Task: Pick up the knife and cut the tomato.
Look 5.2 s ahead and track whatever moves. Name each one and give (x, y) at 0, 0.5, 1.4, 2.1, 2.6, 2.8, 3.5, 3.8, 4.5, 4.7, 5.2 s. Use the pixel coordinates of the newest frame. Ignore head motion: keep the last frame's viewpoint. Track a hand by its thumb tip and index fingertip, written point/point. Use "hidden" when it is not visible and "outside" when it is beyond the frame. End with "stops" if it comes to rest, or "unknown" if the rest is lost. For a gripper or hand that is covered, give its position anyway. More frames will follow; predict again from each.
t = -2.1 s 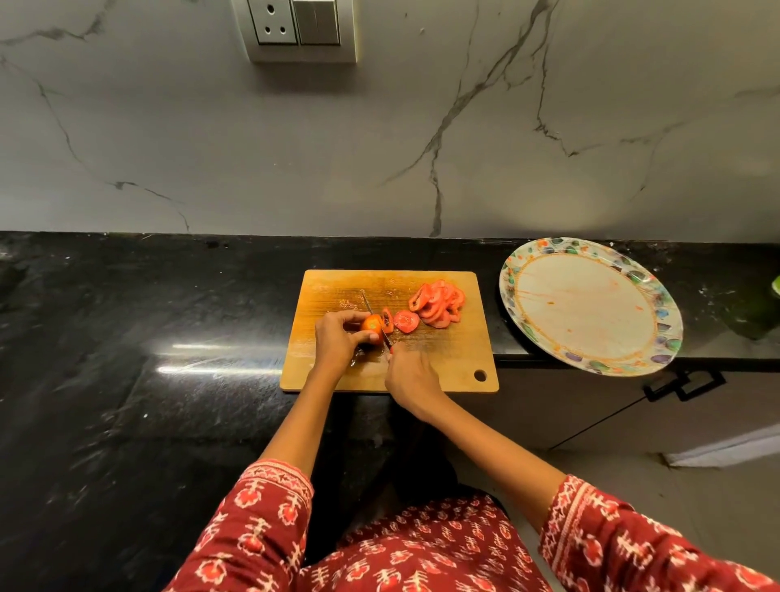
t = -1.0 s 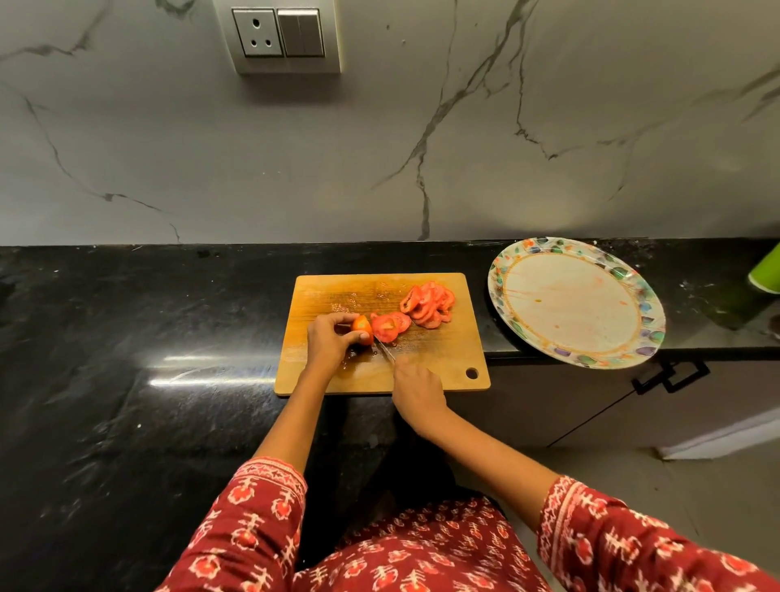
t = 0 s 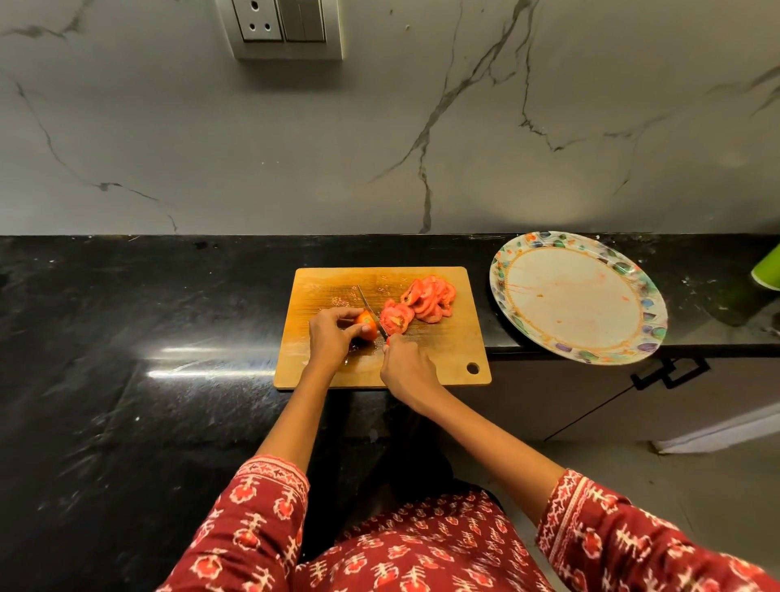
small knife with red handle: (379, 326) (376, 324) (372, 329) (376, 339) (383, 360) (386, 355) (381, 344) (381, 345) (385, 338) (388, 332) (401, 328)
tomato: (366, 325) (367, 327) (365, 327) (365, 326) (356, 325) (359, 325) (358, 327) (359, 325) (350, 323) (351, 324) (361, 323)
left hand: (364, 324)/(360, 309) (367, 330)/(362, 314) (365, 330)/(360, 314) (365, 330)/(359, 314) (357, 328)/(351, 314) (359, 328)/(353, 314) (354, 332)/(351, 317) (371, 343)/(358, 315) stops
right hand: (390, 348)/(392, 344) (384, 347)/(386, 341) (378, 346)/(382, 341) (385, 360)/(384, 349) (400, 380)/(397, 375) (402, 374)/(398, 365) (393, 365)/(393, 359) (398, 371)/(394, 359) (395, 357)/(396, 360) (396, 352)/(398, 358) (407, 347)/(408, 354)

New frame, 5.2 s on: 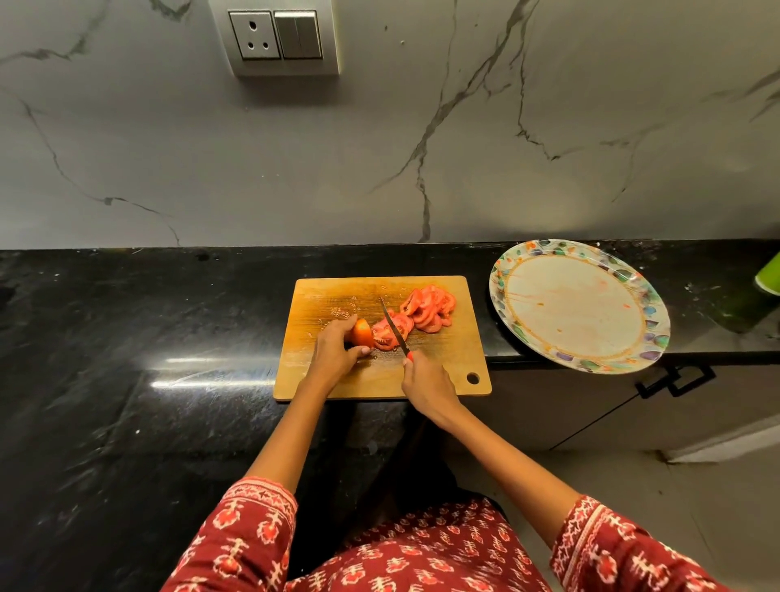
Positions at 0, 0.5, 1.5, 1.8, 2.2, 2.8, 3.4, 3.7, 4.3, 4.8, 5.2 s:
small knife with red handle: (400, 338) (411, 327) (413, 328) (389, 339) (368, 345) (366, 343) (366, 342) (365, 339) (372, 359) (372, 359) (370, 349)
tomato: (361, 333) (367, 349) (356, 353) (354, 338) (348, 338) (351, 338) (352, 340) (354, 340) (353, 339) (348, 342) (356, 339)
left hand: (368, 348)/(353, 313) (363, 344)/(351, 320) (368, 378)/(366, 341) (363, 354)/(356, 321) (365, 356)/(341, 326) (365, 354)/(350, 323) (369, 353)/(354, 329) (370, 353)/(353, 331) (368, 354)/(352, 333) (363, 355)/(346, 334) (361, 349)/(351, 323)
right hand: (406, 357)/(407, 364) (415, 347)/(415, 357) (417, 351)/(416, 364) (393, 360)/(391, 372) (374, 364)/(377, 370) (372, 364)/(377, 364) (379, 367)/(377, 357) (379, 361)/(377, 352) (384, 383)/(384, 370) (381, 387)/(385, 382) (378, 372)/(380, 370)

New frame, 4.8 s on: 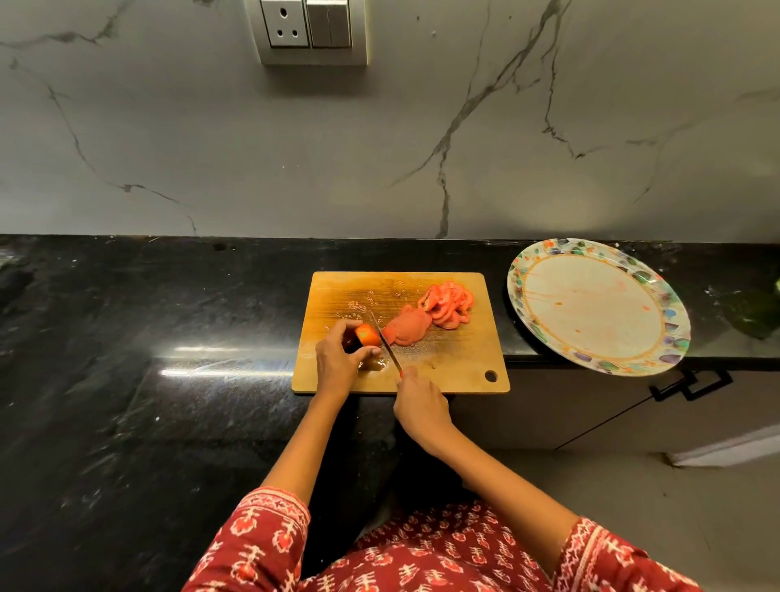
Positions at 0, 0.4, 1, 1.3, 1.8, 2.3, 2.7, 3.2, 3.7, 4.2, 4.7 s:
small knife with red handle: (391, 354) (389, 343) (385, 333) (389, 342) (386, 343) (400, 371) (389, 341) (381, 332) (382, 338) (382, 344) (402, 355)
right hand: (400, 382)/(404, 377) (397, 367)/(399, 365) (395, 357)/(397, 350) (399, 363)/(401, 358) (395, 365)/(396, 360) (411, 394)/(413, 394) (398, 365)/(400, 363) (395, 358)/(395, 349) (391, 359)/(394, 352) (390, 363)/(391, 356) (415, 377)/(418, 376)

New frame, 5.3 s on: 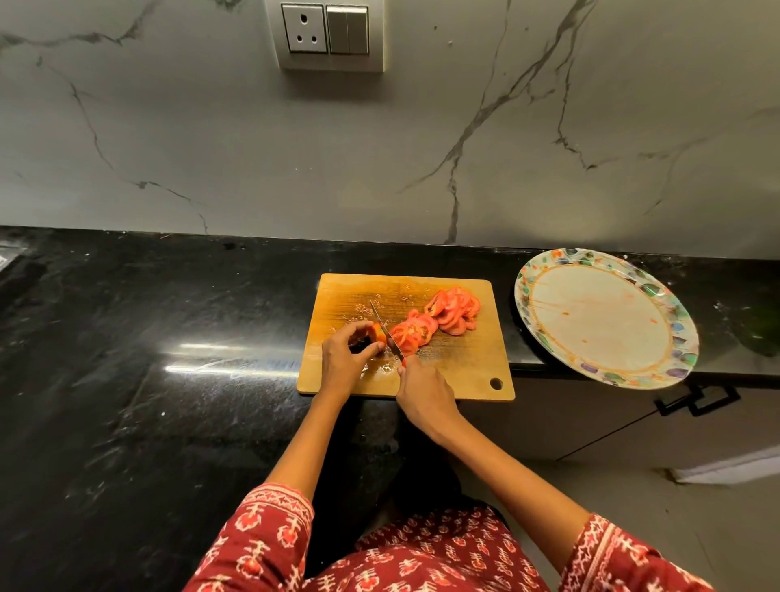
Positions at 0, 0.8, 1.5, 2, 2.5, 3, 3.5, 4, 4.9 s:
small knife with red handle: (392, 344) (378, 330) (379, 332) (386, 344) (386, 369) (385, 344) (402, 332) (401, 334) (387, 342)
tomato: (377, 334) (374, 335) (376, 334) (375, 330) (364, 331) (367, 333) (367, 328) (361, 351) (372, 333)
left hand: (383, 345)/(375, 325) (378, 346)/(370, 326) (377, 343)/(374, 327) (375, 338)/(372, 322) (369, 338)/(366, 325) (375, 346)/(367, 322) (377, 332)/(360, 318) (368, 369)/(369, 323) (380, 346)/(369, 318)
right hand: (401, 363)/(404, 365) (386, 349)/(390, 349) (386, 349)/(390, 349) (390, 361)/(394, 358) (396, 389)/(397, 386) (391, 361)/(394, 368) (407, 351)/(406, 358) (409, 357)/(408, 366) (395, 363)/(399, 370)

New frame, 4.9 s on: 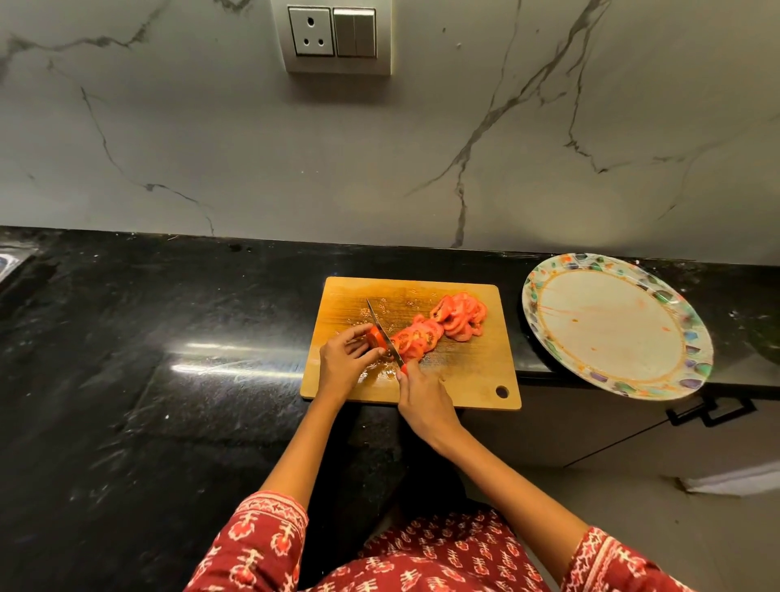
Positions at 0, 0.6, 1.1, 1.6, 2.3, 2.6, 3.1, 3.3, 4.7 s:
left hand: (384, 352)/(374, 323) (380, 350)/(372, 327) (381, 351)/(373, 328) (376, 347)/(374, 332) (374, 343)/(372, 332) (372, 341)/(370, 333) (373, 360)/(361, 327) stops
right hand: (399, 370)/(403, 376) (398, 367)/(401, 375) (396, 368)/(399, 377) (387, 358)/(390, 364) (393, 363)/(398, 367) (398, 368)/(403, 373) (393, 368)/(396, 374) (393, 367)/(397, 374) (391, 371)/(395, 380)

